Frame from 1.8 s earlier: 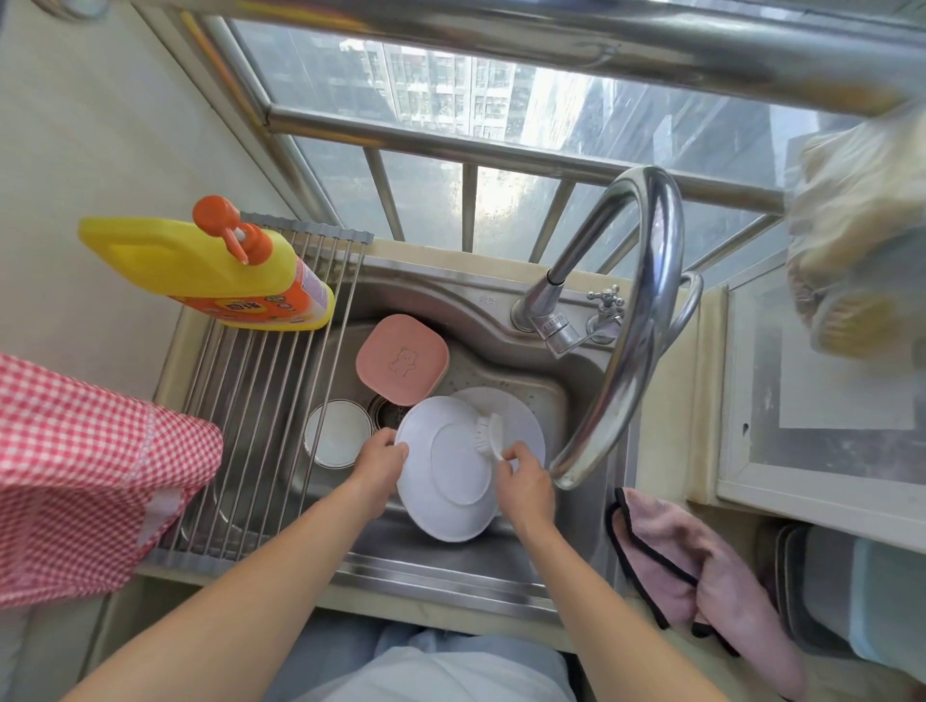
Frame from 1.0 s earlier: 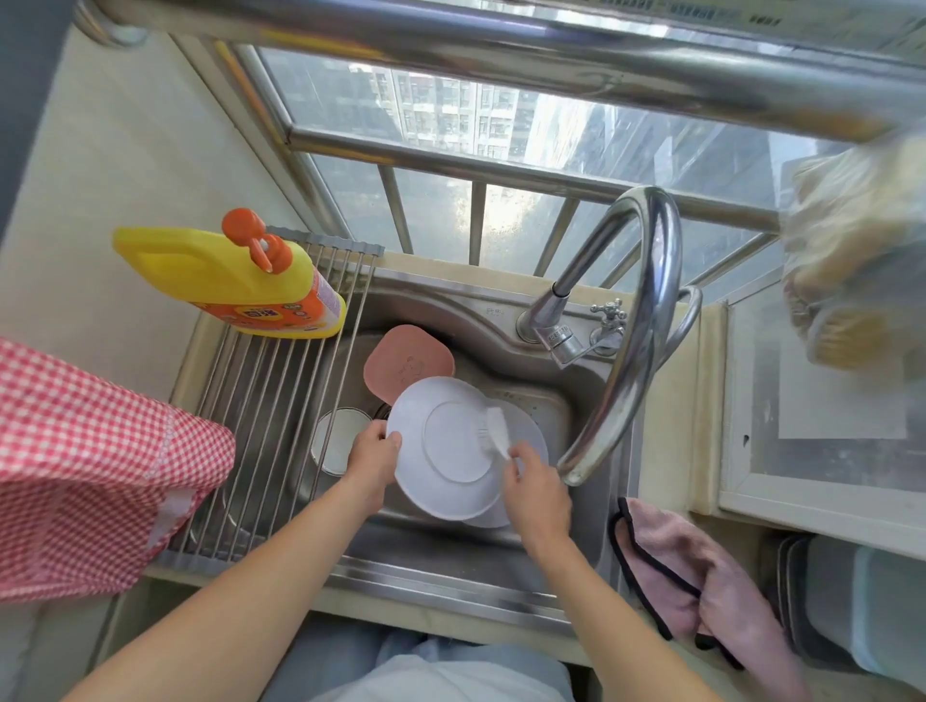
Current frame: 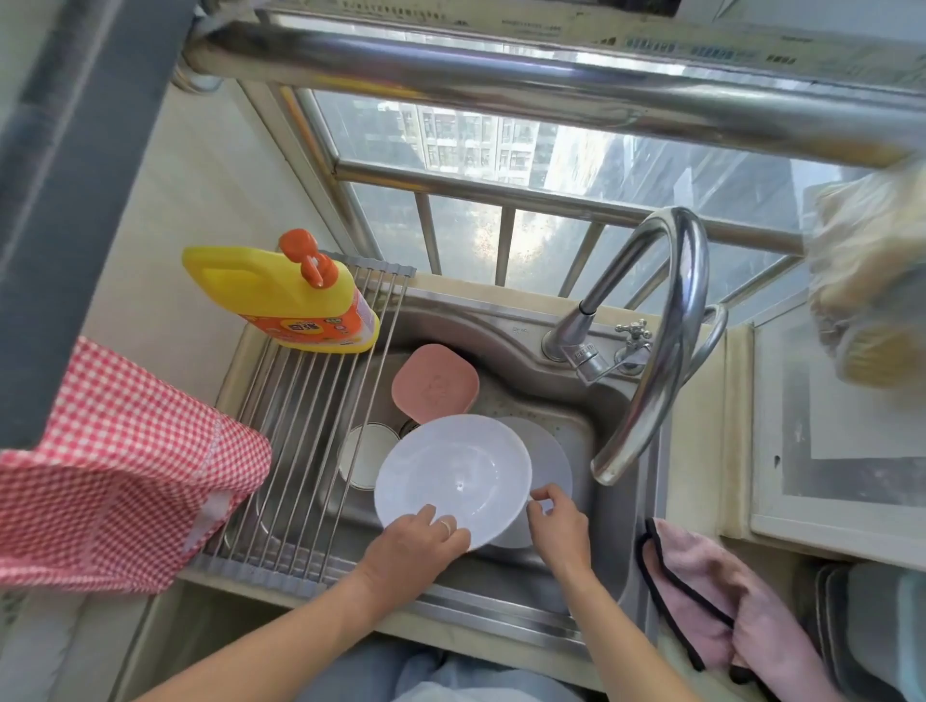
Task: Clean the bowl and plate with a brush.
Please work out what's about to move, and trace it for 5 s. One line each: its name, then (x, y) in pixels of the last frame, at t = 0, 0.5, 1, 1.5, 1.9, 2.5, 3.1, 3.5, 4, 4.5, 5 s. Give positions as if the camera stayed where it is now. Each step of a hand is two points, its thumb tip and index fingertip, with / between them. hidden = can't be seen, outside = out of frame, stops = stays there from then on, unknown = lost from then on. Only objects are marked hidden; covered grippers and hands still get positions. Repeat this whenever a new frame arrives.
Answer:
larger white plate: (453, 479) (398, 392) (390, 393) (389, 403) stops
white plate: (540, 475) (540, 475) (540, 475) (540, 475) (540, 475) (511, 443) (494, 445) (507, 455) (519, 464) stops
white dish brush: (540, 502) (509, 485) (519, 482) (518, 476) (525, 488) (528, 487) (534, 485) (527, 474) (518, 476) (480, 482) (478, 491)
left hand: (410, 557)/(435, 555) (405, 447)/(418, 435) (412, 453)/(419, 424) (445, 453)/(441, 444) (459, 501)/(454, 501) (484, 506)/(479, 507) (460, 486)/(468, 470) (460, 487)/(471, 478) (454, 507)/(480, 502) (458, 499)/(481, 491) (455, 507)/(483, 489)
right hand: (534, 503)/(529, 498) (517, 496)/(514, 493) (525, 494)/(522, 486) (531, 491)/(526, 485) (537, 502)/(534, 496) (535, 498)/(529, 489) (546, 489)/(542, 486) (541, 485)/(528, 485) (520, 486)/(513, 487) (488, 492)/(485, 492) (487, 493)/(482, 495)

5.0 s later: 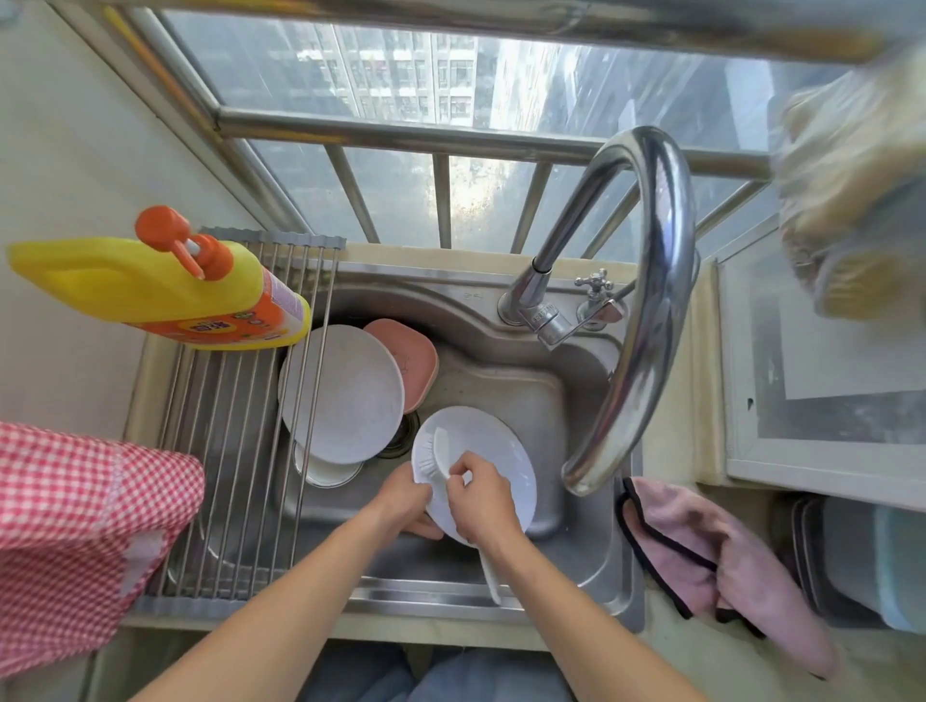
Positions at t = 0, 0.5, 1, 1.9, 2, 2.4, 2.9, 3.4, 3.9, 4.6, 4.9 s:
white plate: (475, 473) (470, 481) (463, 477) (462, 474) (460, 468) (459, 468) (458, 474) (451, 466) (453, 467) (452, 460) (457, 458)
white dish brush: (449, 475) (526, 468) (493, 460) (480, 471) (456, 483) (449, 481) (516, 498) (485, 512) (502, 513) (509, 501) (470, 507)
left hand: (425, 498)/(453, 474) (428, 510)/(444, 476) (426, 508)/(429, 459) (419, 498)/(427, 453) (418, 498)/(423, 454) (415, 501)/(423, 454) (419, 495)/(426, 448) (413, 489)/(416, 437) (415, 491)/(413, 439) (418, 480)/(412, 432) (417, 482)/(416, 435)
right hand: (458, 475)/(453, 478) (537, 487)/(527, 475) (495, 466)/(492, 465) (489, 480)/(487, 479) (472, 493)/(464, 490) (465, 492)/(458, 491) (537, 516)/(523, 514) (497, 522)/(489, 522) (516, 523)/(506, 521) (524, 509)/(514, 509) (483, 516)/(477, 514)

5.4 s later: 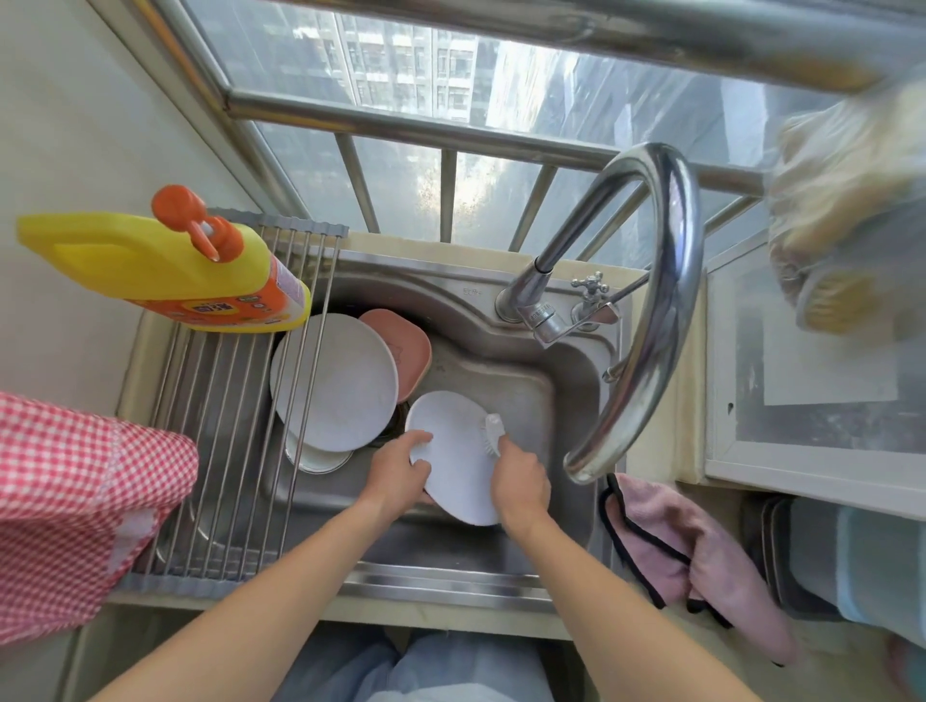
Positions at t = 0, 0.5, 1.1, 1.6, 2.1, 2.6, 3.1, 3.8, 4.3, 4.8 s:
white plate: (457, 457) (447, 449) (463, 463) (428, 478) (443, 478) (437, 488) (430, 471) (433, 451) (441, 456) (428, 416)
white dish brush: (501, 447) (507, 487) (492, 442) (520, 435) (480, 444) (489, 429) (471, 437) (519, 437) (459, 415) (511, 467)
left hand: (415, 465)/(423, 428) (400, 463)/(416, 425) (429, 494)/(416, 481) (402, 466)/(404, 471) (397, 434)/(408, 450) (398, 434)/(410, 446) (392, 421)/(405, 421) (373, 422)/(387, 419) (382, 427)/(397, 421) (367, 437)/(377, 421)
right hand: (502, 464)/(499, 457) (521, 499)/(509, 498) (493, 445)/(494, 447) (531, 447)/(524, 441) (482, 459)/(475, 457) (495, 445)/(487, 445) (475, 453)/(471, 454) (528, 446)/(517, 448) (465, 432)/(460, 428) (524, 477)/(514, 484)

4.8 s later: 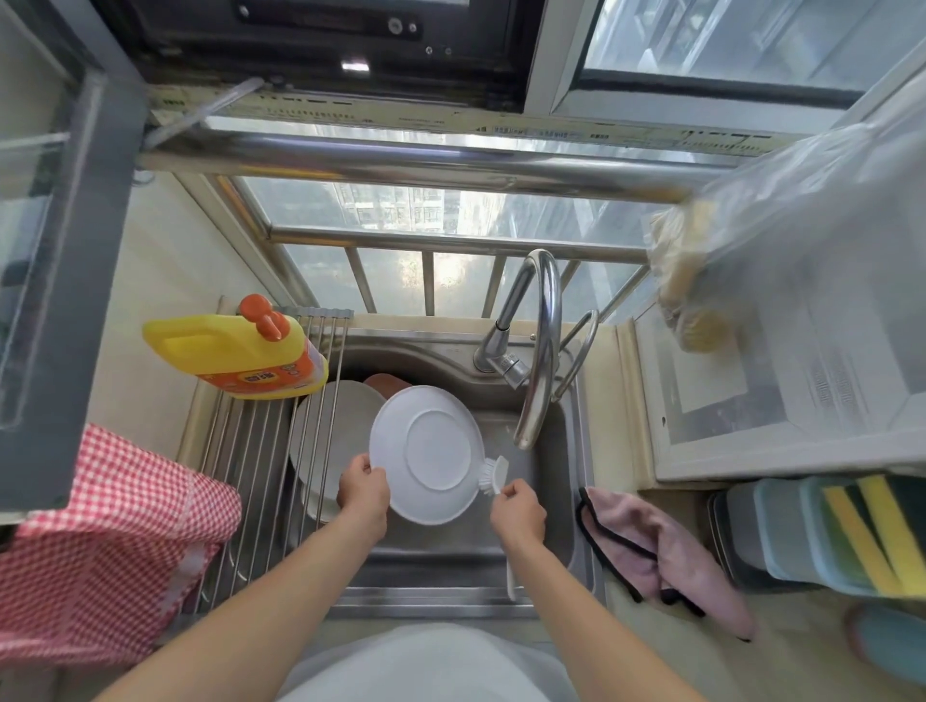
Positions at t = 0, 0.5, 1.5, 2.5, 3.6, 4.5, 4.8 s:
white plate: (427, 454) (446, 486) (433, 461) (444, 467) (432, 466) (430, 454) (435, 474)
white dish brush: (499, 491) (465, 459) (451, 499) (458, 503) (489, 469) (489, 487) (501, 449)
left hand: (378, 476)/(386, 462) (395, 478)/(407, 469) (388, 468)/(395, 459) (390, 478)/(397, 471) (381, 496)/(388, 482) (379, 488)/(381, 469) (377, 498)/(388, 484)
right hand: (511, 498)/(503, 504) (469, 466)/(464, 465) (463, 514)/(458, 503) (466, 515)/(464, 511) (495, 477)/(494, 480) (497, 498)/(493, 499) (506, 459)/(502, 464)

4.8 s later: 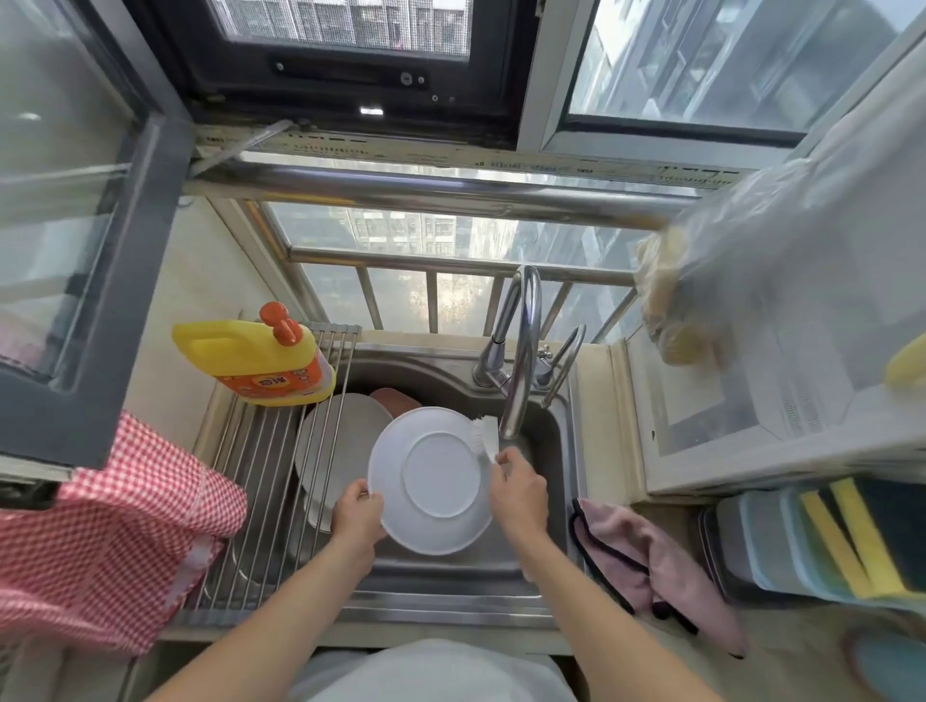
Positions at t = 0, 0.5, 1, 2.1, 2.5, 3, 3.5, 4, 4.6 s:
white plate: (433, 481) (423, 468) (446, 503) (415, 475) (432, 508) (434, 510) (432, 509) (413, 472) (434, 509)
white dish brush: (495, 456) (499, 480) (441, 478) (481, 515) (501, 474) (444, 462) (490, 462) (495, 500) (462, 452)
left hand: (376, 502)/(387, 489) (370, 490)/(378, 478) (400, 497)/(410, 490) (357, 489)/(362, 474) (372, 490)/(385, 481) (386, 488)/(399, 486) (383, 487)/(396, 486) (362, 493)/(367, 479) (391, 500)/(404, 494)
right hand: (500, 466)/(496, 471) (508, 492)/(504, 492) (448, 489)/(446, 487) (499, 530)/(491, 520) (509, 483)/(503, 483) (461, 469)/(456, 466) (498, 468)/(491, 471) (507, 508)/(502, 511) (469, 460)/(463, 459)

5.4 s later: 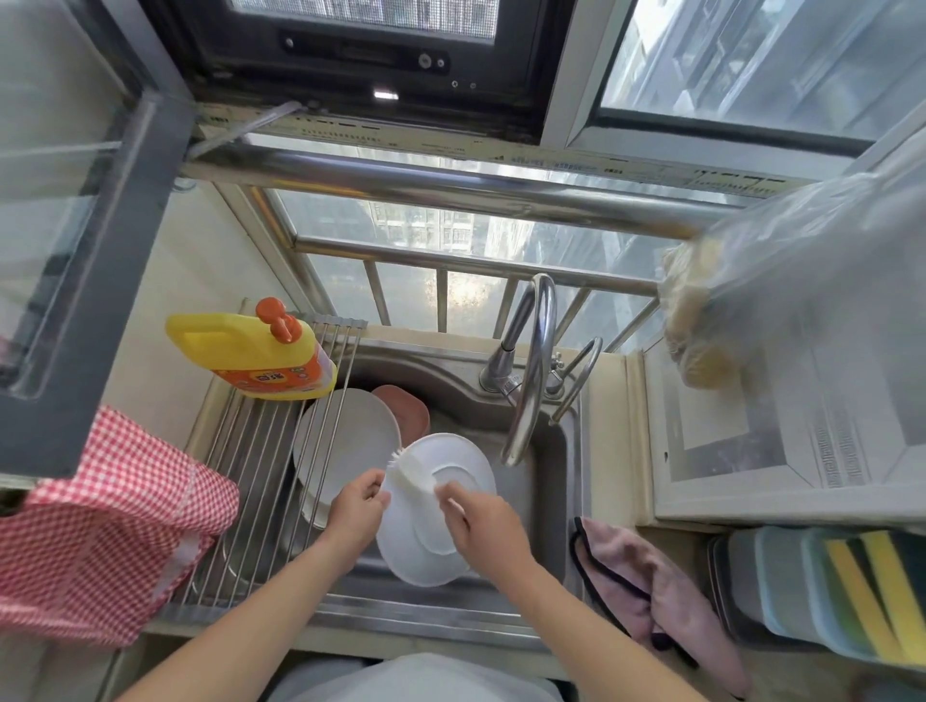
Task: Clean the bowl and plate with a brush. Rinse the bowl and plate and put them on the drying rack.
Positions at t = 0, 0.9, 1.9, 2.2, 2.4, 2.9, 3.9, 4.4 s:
white plate: (434, 508) (435, 523) (437, 501) (446, 514) (452, 511) (454, 501) (454, 500) (465, 515)
white dish brush: (434, 489) (486, 490) (584, 479) (613, 458) (616, 434) (598, 450) stops
left hand: (386, 494)/(401, 490) (392, 498)/(404, 499) (439, 536)/(449, 533) (441, 604)/(462, 577) (448, 598)/(475, 565) (443, 543)/(467, 529) (438, 539)/(429, 533) (431, 547)/(431, 535)
right hand: (448, 501)/(444, 497) (490, 490)/(488, 492) (582, 507)/(580, 497) (602, 493)/(607, 489) (606, 474)/(610, 466) (579, 480)/(593, 451) (503, 520)/(495, 519) (476, 521)/(471, 524)

